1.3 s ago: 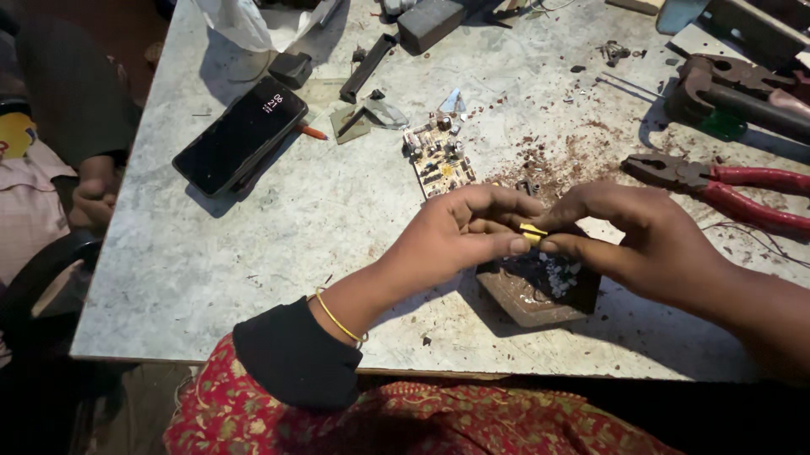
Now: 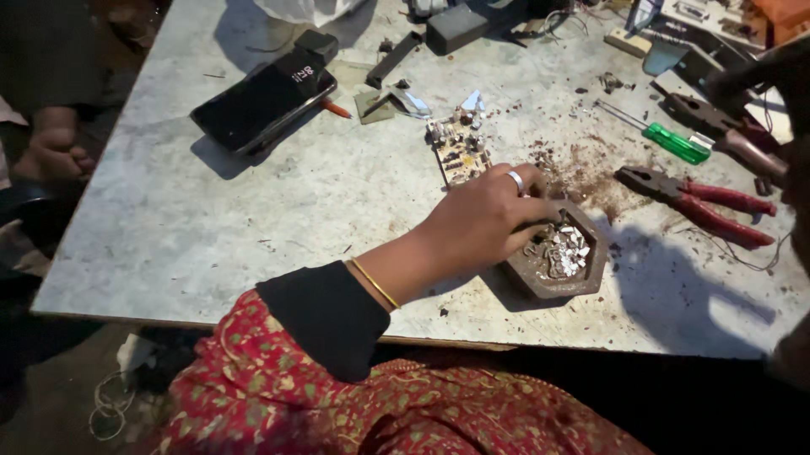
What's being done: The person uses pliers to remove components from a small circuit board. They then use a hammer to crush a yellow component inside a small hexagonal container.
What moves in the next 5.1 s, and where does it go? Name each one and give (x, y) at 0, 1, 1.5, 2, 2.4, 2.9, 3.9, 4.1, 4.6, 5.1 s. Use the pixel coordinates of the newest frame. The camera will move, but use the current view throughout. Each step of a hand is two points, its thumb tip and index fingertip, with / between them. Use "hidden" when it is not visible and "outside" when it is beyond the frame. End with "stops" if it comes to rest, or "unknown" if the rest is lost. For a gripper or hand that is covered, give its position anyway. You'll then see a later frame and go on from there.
claw hammer: (772, 78) (734, 191) (667, 197) (715, 205) (694, 216) (712, 231) (755, 237) (633, 244) (662, 224) (769, 164)
small yellow and black component: hidden (541, 225) (545, 229) (549, 233) (548, 238) (548, 241) (549, 237) (550, 238) (548, 234) (546, 228)
left hand: (540, 232)/(553, 216) (536, 253)/(563, 188) (537, 241)/(552, 223) (533, 238)/(539, 227) (537, 243)/(554, 225) (538, 251)/(542, 231) (540, 250)/(538, 229) (542, 247)/(543, 228) (541, 248)/(545, 224) (535, 226)/(549, 212)
right hand: (705, 204)/(694, 152) (706, 261)/(713, 229) (675, 264)/(683, 219) (719, 267)/(722, 226) (695, 268)/(702, 235) (686, 282)/(684, 260) (670, 290)/(659, 259) (675, 310)/(648, 260) (673, 287)/(668, 244) (747, 213)/(747, 191)

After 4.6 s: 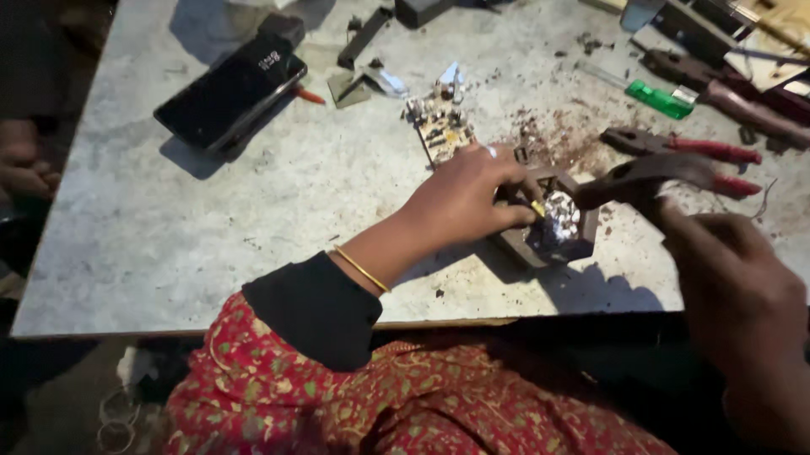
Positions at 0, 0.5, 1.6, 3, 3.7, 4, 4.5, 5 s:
claw hammer: (648, 187) (747, 117) (693, 87) stops
small yellow and black component: (537, 209) (533, 203) (523, 148) (560, 184) (558, 180) (559, 185) (553, 181) (547, 183)
left hand: (530, 224)/(532, 199) (523, 202)/(535, 187) (517, 157)/(515, 142) (553, 190)/(561, 166) (554, 189)/(561, 167) (553, 195)/(560, 173) (555, 195)/(547, 172) (548, 194)/(549, 172)
right hand: (664, 248)/(656, 206) (729, 167)/(728, 146) (571, 213)/(562, 190) (568, 207)/(568, 181) (576, 199)/(569, 170) (574, 204)/(578, 181) (570, 211)/(571, 199) (569, 201)/(564, 182)

